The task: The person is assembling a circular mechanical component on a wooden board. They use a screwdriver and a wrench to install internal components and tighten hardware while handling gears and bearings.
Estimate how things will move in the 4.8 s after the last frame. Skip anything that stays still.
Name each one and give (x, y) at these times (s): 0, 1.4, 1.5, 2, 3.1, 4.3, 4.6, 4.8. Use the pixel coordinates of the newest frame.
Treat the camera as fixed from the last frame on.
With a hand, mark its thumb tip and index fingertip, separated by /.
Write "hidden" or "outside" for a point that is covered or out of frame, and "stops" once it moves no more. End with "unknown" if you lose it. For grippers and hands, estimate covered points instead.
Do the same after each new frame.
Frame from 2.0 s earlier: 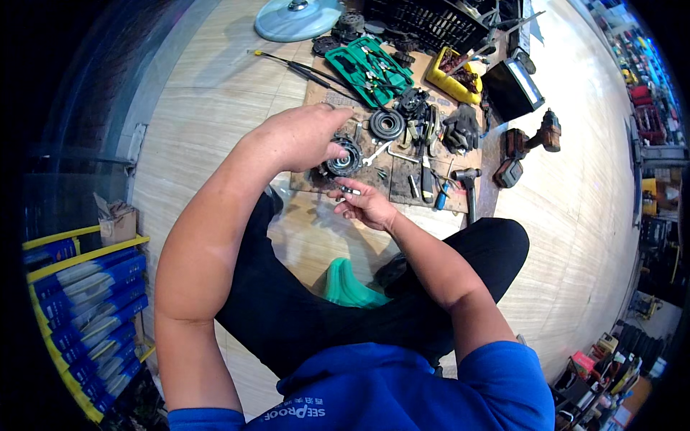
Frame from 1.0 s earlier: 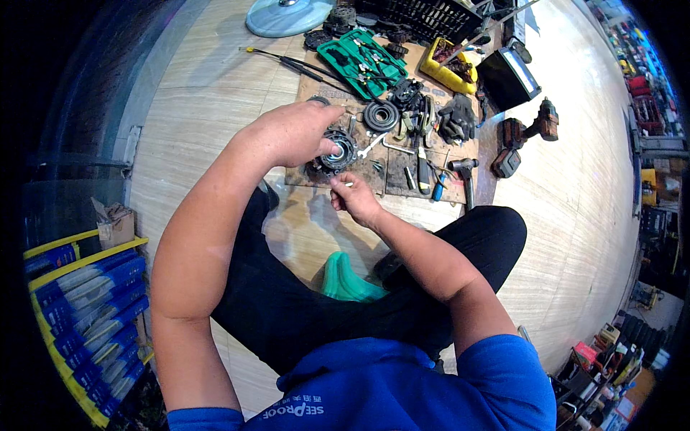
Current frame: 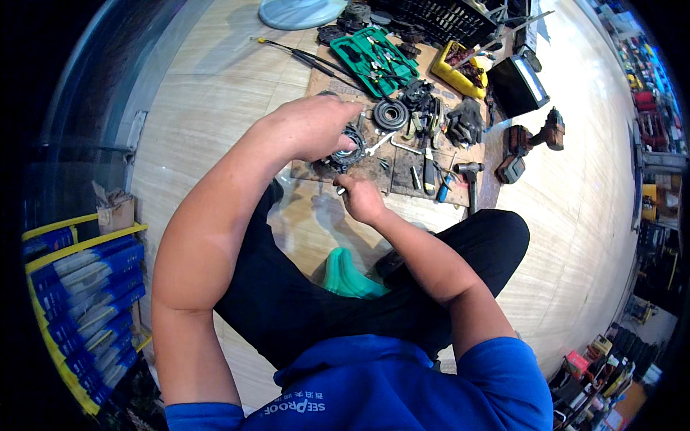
round metal compressor housing: (345, 148) (345, 147) (345, 147) (345, 147) (342, 148) (330, 159) (346, 147) (346, 148)
left hand: (344, 147)/(354, 113) (341, 148)/(352, 109) (341, 146)/(352, 108) (341, 147)/(352, 107) (338, 147)/(350, 111) (346, 153)/(344, 125) (343, 149)/(353, 110) (341, 150)/(351, 110)

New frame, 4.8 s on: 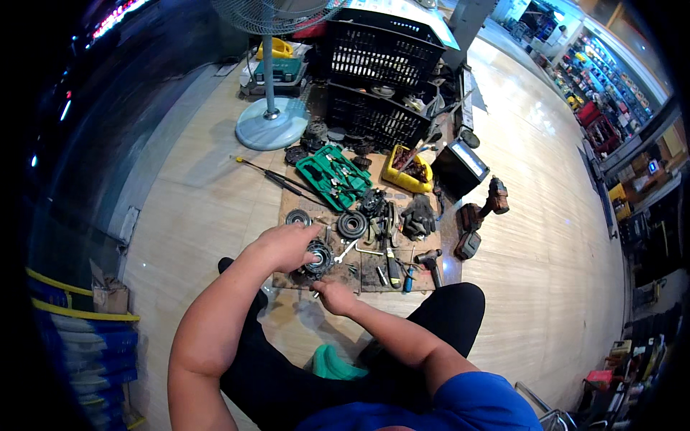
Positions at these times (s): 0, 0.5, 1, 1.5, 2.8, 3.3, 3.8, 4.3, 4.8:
round metal compressor housing: (316, 259) (317, 258) (316, 258) (316, 258) (305, 272) (315, 259) stops

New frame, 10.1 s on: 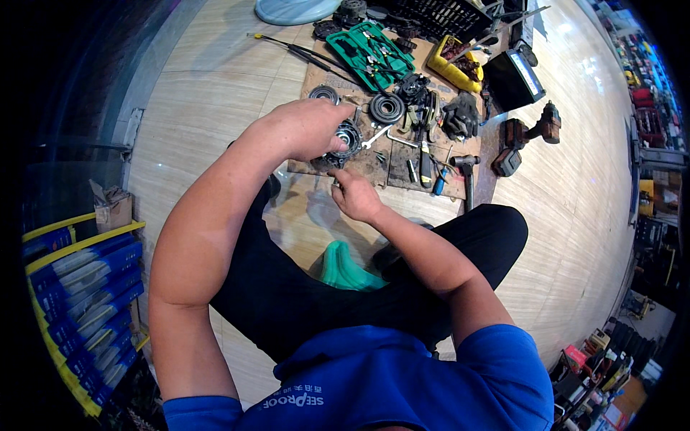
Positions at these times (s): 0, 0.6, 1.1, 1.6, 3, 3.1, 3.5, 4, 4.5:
L-shaped metal socket wrench: (336, 184) (344, 179) (343, 175) (342, 179) (340, 179) (340, 178) (338, 187) (346, 168) (355, 200)
round metal compressor housing: (345, 141) (344, 141) (345, 140) (346, 139) (346, 140) (346, 141) (346, 140) (341, 140) (325, 153)
right hand: (332, 190)/(334, 173) (338, 177)/(329, 166) (336, 169)/(331, 177) (339, 184)/(341, 176) (334, 173)/(334, 181) (329, 179)/(331, 183) (337, 188)/(336, 180) (344, 173)/(345, 165) (339, 170)/(343, 172)

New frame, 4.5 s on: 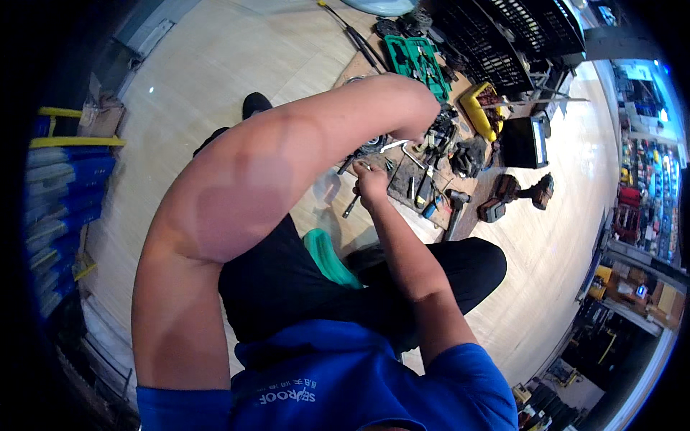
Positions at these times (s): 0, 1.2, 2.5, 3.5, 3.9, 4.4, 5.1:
L-shaped metal socket wrench: (357, 196) (346, 183) (415, 150) (388, 128) (381, 127) (388, 123) (378, 156)
round metal compressor housing: (372, 144) (372, 144) (390, 141) (389, 139) (381, 138) (371, 135) (352, 123)
left hand: (412, 141)/(414, 118) (415, 136)/(417, 114) (411, 129)/(425, 100) (376, 130)/(378, 107) (369, 132)/(374, 106) (366, 149)/(352, 131) (353, 123)/(332, 113)
right hand: (354, 162)/(356, 166) (352, 147)/(351, 155) (407, 145)/(410, 156) (381, 122)/(379, 124) (380, 122)/(380, 124) (379, 123)/(382, 126) (368, 118)/(369, 126)

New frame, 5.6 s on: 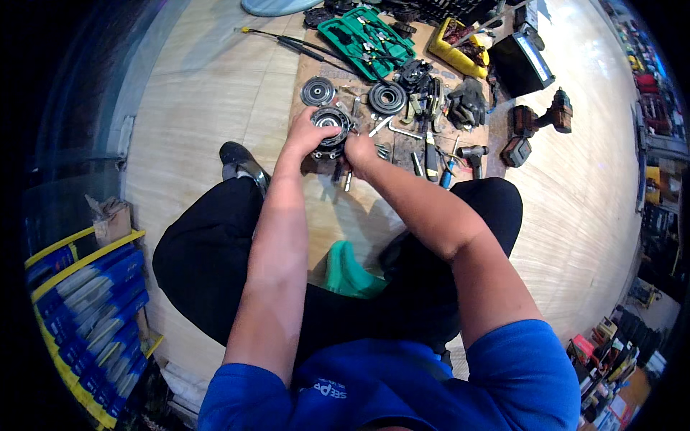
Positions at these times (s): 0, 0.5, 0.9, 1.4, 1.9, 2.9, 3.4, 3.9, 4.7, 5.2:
L-shaped metal socket wrench: (349, 175) (374, 172) (384, 179) (365, 179) (344, 179) (381, 128) (388, 133) (395, 127) (405, 135) (398, 136)
round metal compressor housing: (329, 127) (341, 127) (335, 130) (342, 127) (336, 125) (343, 128) (337, 131) (350, 138) (345, 138) (340, 141)
left hand: (339, 129)/(324, 113) (352, 130)/(333, 109) (349, 122)/(326, 102) (356, 124)/(330, 103) (354, 122)/(329, 105) (358, 127)/(342, 103) (341, 115)/(327, 97) (339, 134)/(341, 88) (343, 139)/(349, 91) (347, 134)/(355, 86)
right hand: (348, 133)/(345, 139) (367, 140)/(367, 145) (372, 142)/(371, 149) (365, 142)/(359, 149) (355, 141)/(347, 148) (373, 126)/(380, 132) (384, 132)/(386, 141) (376, 124)/(384, 127) (367, 131)/(371, 137) (364, 147)/(366, 138)

